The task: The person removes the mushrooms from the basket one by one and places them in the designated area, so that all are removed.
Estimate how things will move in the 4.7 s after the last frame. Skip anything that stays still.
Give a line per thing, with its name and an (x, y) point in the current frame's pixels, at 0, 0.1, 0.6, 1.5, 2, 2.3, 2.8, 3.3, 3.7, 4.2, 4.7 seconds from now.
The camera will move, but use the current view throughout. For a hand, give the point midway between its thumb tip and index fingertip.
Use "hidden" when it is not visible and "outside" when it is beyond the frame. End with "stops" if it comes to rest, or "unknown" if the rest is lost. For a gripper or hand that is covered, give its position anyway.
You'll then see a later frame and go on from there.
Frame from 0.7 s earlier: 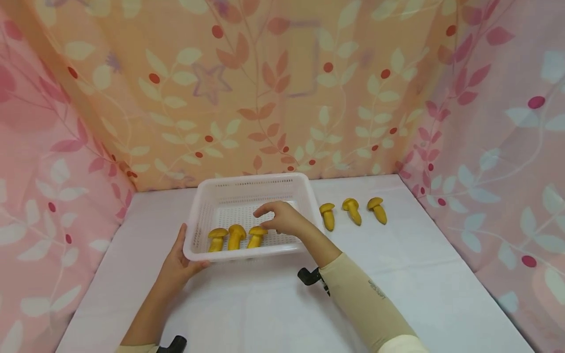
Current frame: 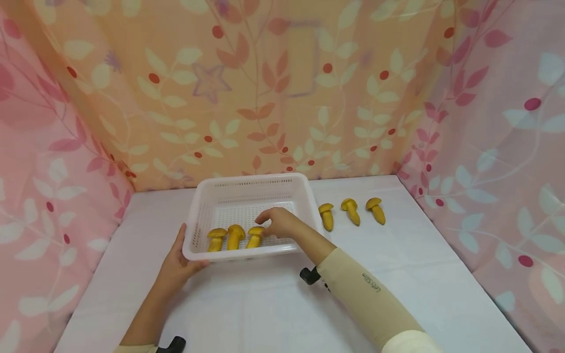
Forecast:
yellow toy mushroom: (255, 236) (255, 237) (255, 237) (261, 227) (289, 233) (277, 241) (277, 241) (276, 240) (271, 238) (273, 223) (303, 211)
right hand: (256, 230) (257, 233) (257, 234) (264, 217) (279, 213) (279, 216) (274, 230) (276, 241) (274, 239) (275, 215) (306, 204)

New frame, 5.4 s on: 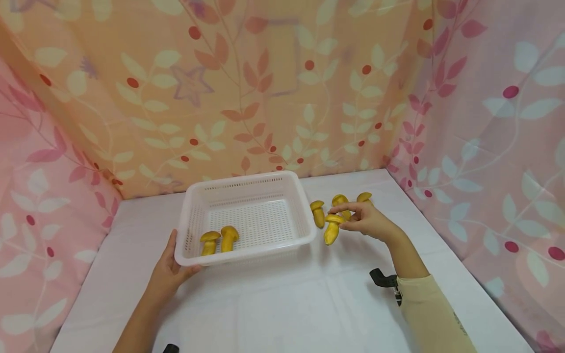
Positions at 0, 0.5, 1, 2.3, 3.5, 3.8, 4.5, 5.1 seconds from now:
yellow toy mushroom: (333, 228) (330, 240) (330, 245) stops
right hand: (335, 221) (330, 234) (327, 236) (327, 229) (260, 200) (239, 204) (222, 219) (227, 233)

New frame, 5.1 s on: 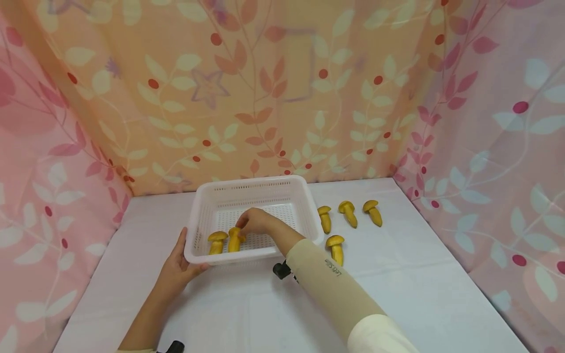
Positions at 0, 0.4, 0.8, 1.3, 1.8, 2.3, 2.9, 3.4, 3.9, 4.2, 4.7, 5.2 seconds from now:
yellow toy mushroom: (236, 238) (238, 237) (245, 218) (274, 202) (331, 199) (360, 223) (364, 239) stops
right hand: (236, 233) (237, 228) (245, 208) (276, 192) (331, 189) (359, 212) (363, 227) (363, 230) (363, 229) (363, 223) (333, 200) (280, 201)

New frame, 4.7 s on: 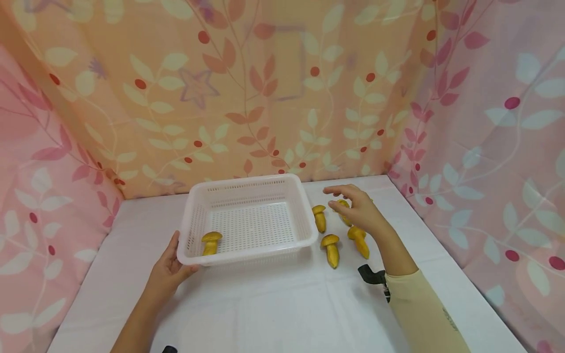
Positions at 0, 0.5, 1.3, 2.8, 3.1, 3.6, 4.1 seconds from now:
yellow toy mushroom: (211, 242) (211, 242) (211, 242) (210, 243) (210, 237) (227, 219) (254, 216)
right hand: (326, 199) (271, 201) (214, 222) (209, 240) (207, 229) (228, 210) (254, 206)

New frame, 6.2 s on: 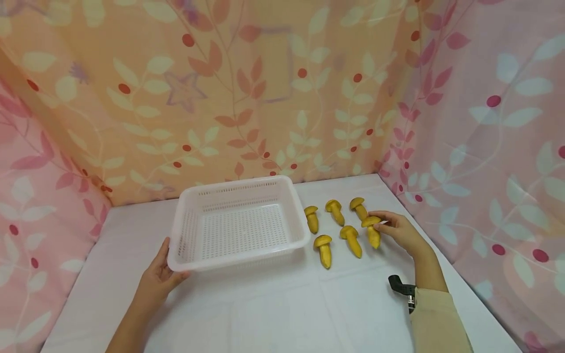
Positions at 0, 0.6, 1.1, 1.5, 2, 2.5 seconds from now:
right hand: (371, 221) (372, 225) (373, 225) (377, 217) (376, 211) (376, 210)

